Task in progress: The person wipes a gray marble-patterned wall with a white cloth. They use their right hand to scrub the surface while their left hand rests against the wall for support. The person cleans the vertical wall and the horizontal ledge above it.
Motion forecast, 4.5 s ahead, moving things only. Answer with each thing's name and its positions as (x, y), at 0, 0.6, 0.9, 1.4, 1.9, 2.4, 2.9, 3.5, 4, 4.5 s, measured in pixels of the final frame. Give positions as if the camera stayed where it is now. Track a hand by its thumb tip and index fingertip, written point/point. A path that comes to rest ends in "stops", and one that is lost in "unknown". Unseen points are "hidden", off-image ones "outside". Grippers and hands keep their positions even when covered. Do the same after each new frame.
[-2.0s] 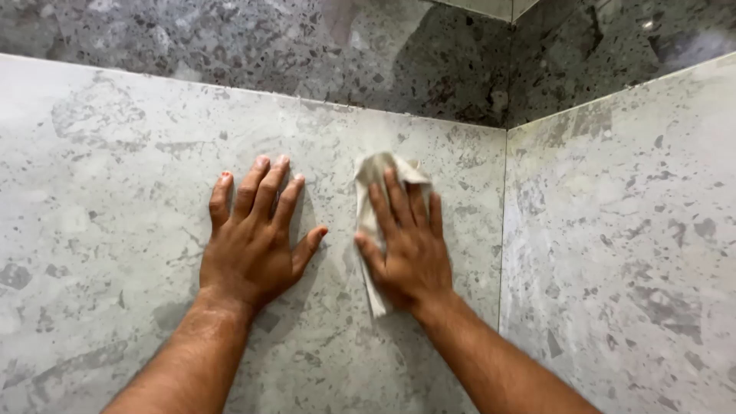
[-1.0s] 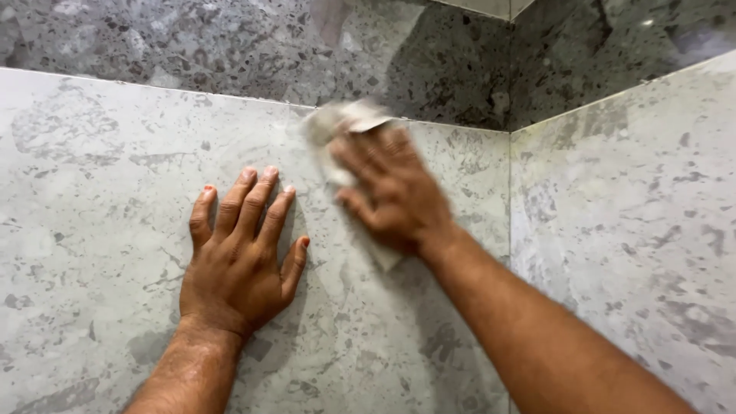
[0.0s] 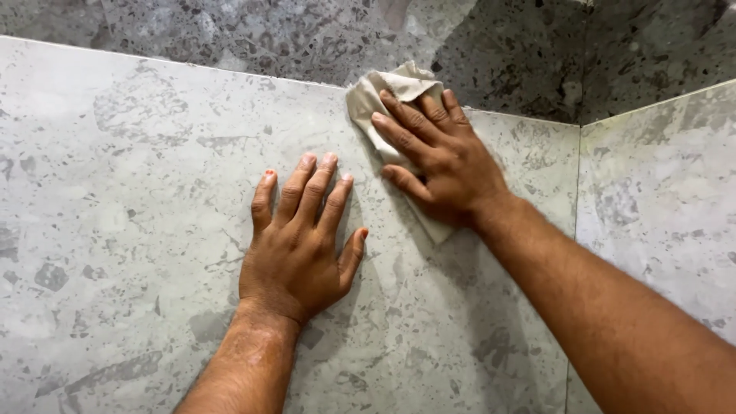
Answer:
white cloth: (399, 136) (408, 125) (431, 81) (415, 78) (404, 93) (367, 106) (407, 103) (366, 114) (406, 119) (430, 106)
right hand: (382, 170)/(376, 114) (394, 163)/(386, 104) (399, 102)/(415, 47) (384, 88)/(406, 31) (383, 100)/(403, 52) (359, 150)/(349, 94) (384, 115)/(406, 50) (357, 145)/(354, 90) (372, 112)/(410, 65) (390, 101)/(416, 49)

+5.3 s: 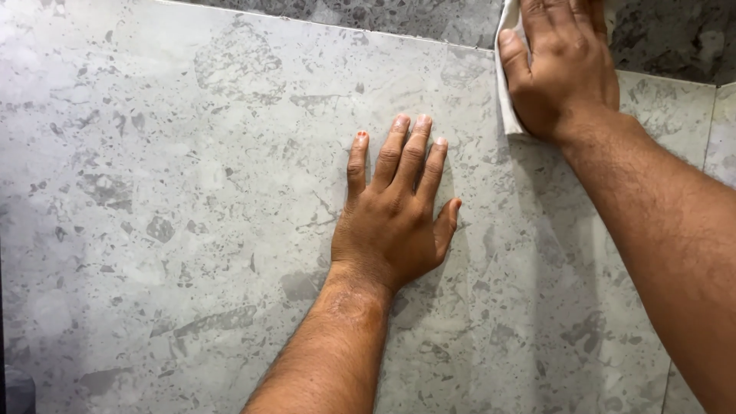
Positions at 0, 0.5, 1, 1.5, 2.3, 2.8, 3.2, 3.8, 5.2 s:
white cloth: (538, 46) (499, 43) (465, 31) (462, 8) (487, 41) (505, 63) (525, 75) (539, 40) (560, 43)
right hand: (512, 33)/outside (467, 24)/outside outside outside unknown

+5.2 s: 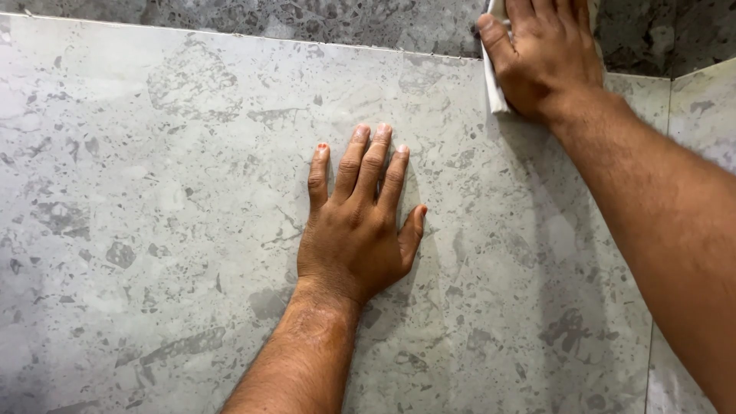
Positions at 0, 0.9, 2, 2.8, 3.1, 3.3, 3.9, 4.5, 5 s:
white cloth: (523, 44) (559, 40) (614, 29) (635, 27) (633, 71) (633, 100) (629, 121) (625, 156) (621, 194)
right hand: (485, 26)/outside (524, 36)/outside (562, 53)/outside (594, 38)/outside (585, 85)/(634, 35) (582, 119)/(631, 65) (578, 136)/(629, 85) (580, 172)/(629, 120) (572, 209)/(620, 157)

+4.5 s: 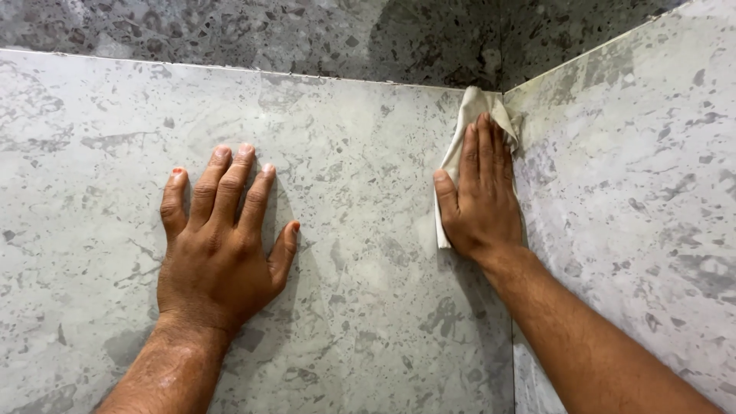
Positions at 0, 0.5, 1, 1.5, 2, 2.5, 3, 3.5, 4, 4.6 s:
white cloth: (476, 155) (476, 188) (469, 230) (473, 238) (467, 250) (466, 269) (455, 266) (431, 281) (410, 274) (374, 306)
left hand: (290, 225)/(265, 167) (287, 225)/(263, 169) (286, 226)/(260, 171) (287, 226)/(261, 170) (287, 225)/(262, 170) (287, 223)/(260, 167) (278, 230)/(255, 171) (308, 285)/(276, 228) (329, 331)/(323, 271) (329, 324)/(326, 273)
right hand: (443, 172)/(477, 124) (439, 205)/(473, 156) (433, 248)/(465, 197) (436, 256)/(467, 205) (431, 266)/(457, 217) (427, 285)/(456, 236) (412, 289)/(435, 234) (389, 301)/(408, 243) (370, 303)/(382, 243) (341, 343)/(343, 283)

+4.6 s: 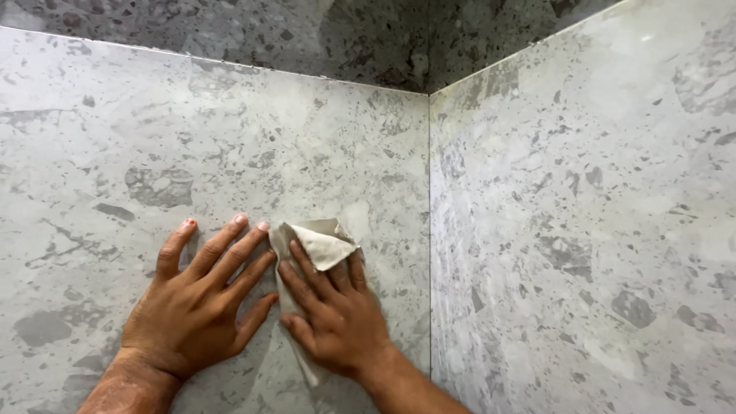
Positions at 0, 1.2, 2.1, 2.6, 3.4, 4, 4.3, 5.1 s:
white cloth: (315, 282) (324, 260) (290, 248) (289, 241) (288, 234) (271, 235) (261, 237) (230, 234)
left hand: (271, 299)/(269, 251) (262, 276)/(250, 239) (259, 273)/(248, 231) (258, 271)/(258, 233) (289, 283)/(297, 242) (314, 265)/(291, 209) (314, 269)/(280, 221) (276, 248)/(232, 195)
right hand: (282, 316)/(285, 260) (294, 282)/(297, 228) (267, 268)/(260, 215) (297, 227)/(298, 180) (305, 222)/(307, 170) (329, 223)/(325, 180) (325, 224)/(320, 183) (309, 220)/(316, 174)

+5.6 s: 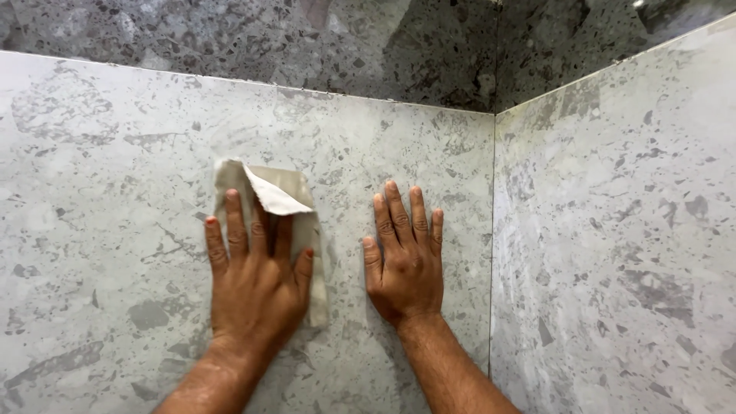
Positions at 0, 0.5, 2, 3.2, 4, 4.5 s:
white cloth: (268, 230) (253, 229) (255, 251) (201, 218) (201, 255) (186, 255)
left hand: (309, 251)/(283, 200) (285, 252)/(266, 203) (282, 273)/(264, 215) (248, 239)/(212, 184) (242, 281)/(213, 222) (226, 279)/(198, 218)
right hand: (371, 238)/(379, 194) (371, 238)/(379, 196) (337, 257)/(379, 196) stops

